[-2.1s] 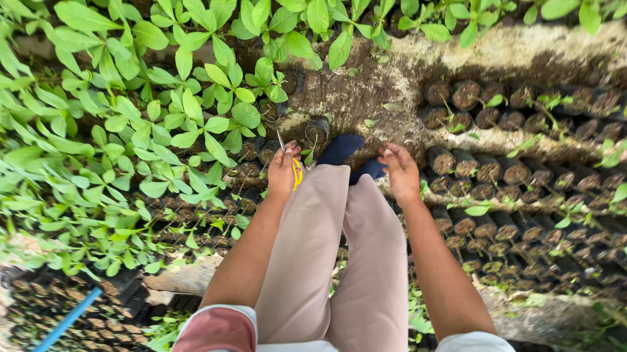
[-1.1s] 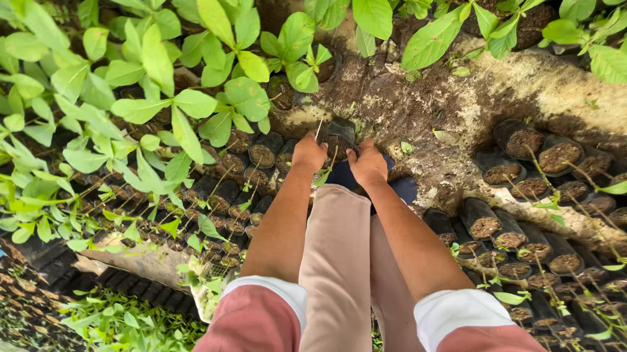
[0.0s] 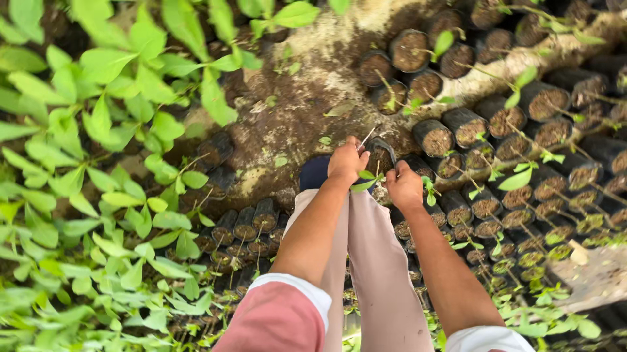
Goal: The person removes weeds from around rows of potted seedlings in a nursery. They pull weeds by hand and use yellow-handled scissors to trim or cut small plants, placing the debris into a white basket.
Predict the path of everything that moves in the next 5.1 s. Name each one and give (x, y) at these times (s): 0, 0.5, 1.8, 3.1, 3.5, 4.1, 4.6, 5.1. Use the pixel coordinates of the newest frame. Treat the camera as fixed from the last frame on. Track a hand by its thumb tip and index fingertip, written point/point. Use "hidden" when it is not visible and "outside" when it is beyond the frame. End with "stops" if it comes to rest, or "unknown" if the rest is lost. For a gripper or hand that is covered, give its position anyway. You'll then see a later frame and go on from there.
yellow-handled scissors: (363, 142) (393, 140) (368, 149) hidden hidden hidden hidden outside
black seedling bag: (378, 159) (407, 151) stops
left hand: (373, 147)/(360, 140) (405, 141)/(400, 140) (384, 148)/(381, 150) unknown
right hand: (388, 166)/(393, 169) (413, 159)/(418, 164) (464, 210)/(468, 199) outside outside unknown

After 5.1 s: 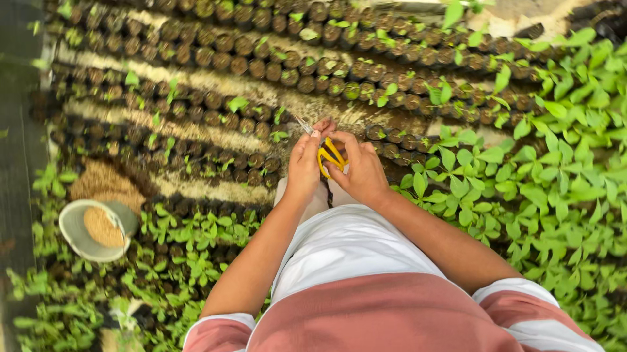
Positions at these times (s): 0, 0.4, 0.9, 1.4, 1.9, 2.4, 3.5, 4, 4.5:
yellow-handled scissors: (323, 149) (428, 175) (462, 298) (445, 304) (422, 247) (381, 210) (336, 154) (327, 160) (310, 163)
pair of black seedling bags: hidden (376, 143) (376, 143) (376, 143) (376, 143) (376, 143) (376, 143) (374, 144) (331, 140)
left hand: (315, 132)/(326, 120) (313, 120)/(313, 97) (295, 121)/(292, 97) (317, 129)/(319, 111) (330, 151)/(332, 149) (373, 191)/(370, 185) (338, 140)/(341, 142) (327, 150)/(330, 152) (308, 152)/(312, 153)
right hand: (329, 166)/(333, 136) (414, 175)/(427, 160) (454, 288)/(466, 290) (439, 295)/(445, 293) (416, 242)/(418, 238) (375, 215)/(384, 208) (375, 144)/(373, 142) (375, 143)/(374, 143) (335, 142)/(332, 139)

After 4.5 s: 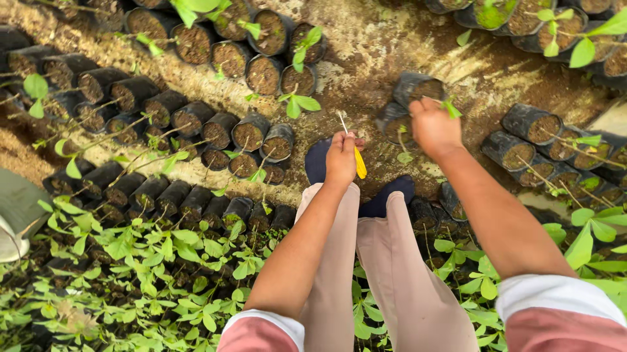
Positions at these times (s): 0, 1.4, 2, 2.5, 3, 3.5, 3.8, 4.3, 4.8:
yellow-handled scissors: (353, 147) (425, 142) (440, 153) (389, 153) (334, 162) (343, 159) (355, 168) (411, 192) (420, 196)
pair of black seedling bags: (407, 106) (337, 81) stops
pair of black seedling bags: (519, 137) (519, 137) (524, 139) (455, 122) (372, 88) (372, 90) (368, 92) (368, 100) (368, 100)
left hand: (353, 125)/(359, 127) (432, 141)/(432, 138) (448, 148)/(446, 146) (392, 134)/(395, 136) (330, 144)/(336, 141) (339, 143)/(345, 142) (356, 152)/(361, 155) (418, 176)/(418, 179) (427, 181)/(428, 181)
right hand: (416, 115)/(412, 107) (509, 156)/(526, 132) (529, 139)/(534, 137) (465, 134)/(461, 127) (369, 90)/(367, 83) (362, 98)/(363, 90) (363, 110)/(363, 105) (536, 167)/(547, 153) (547, 161)/(546, 158)

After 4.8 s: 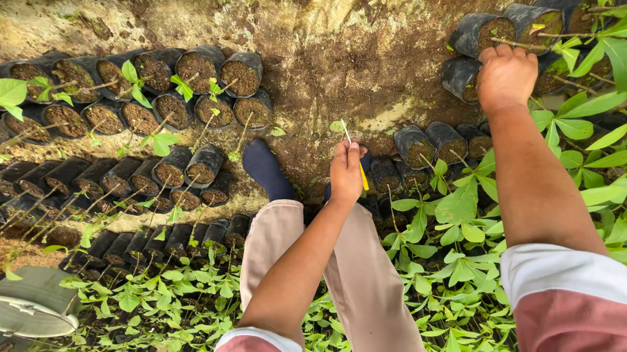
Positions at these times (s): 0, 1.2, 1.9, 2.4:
yellow-handled scissors: (357, 159) (274, 211) (268, 207) (281, 209)
pair of black seedling bags: (474, 56) (272, 161) (247, 176) (251, 177)
left hand: (355, 141)/(361, 139) (255, 195)/(265, 194) (249, 201)/(256, 194) (259, 198)/(270, 201)
right hand: (486, 58)/(484, 56) (283, 169)/(276, 167) (244, 186)/(233, 177) (283, 188)/(273, 182)

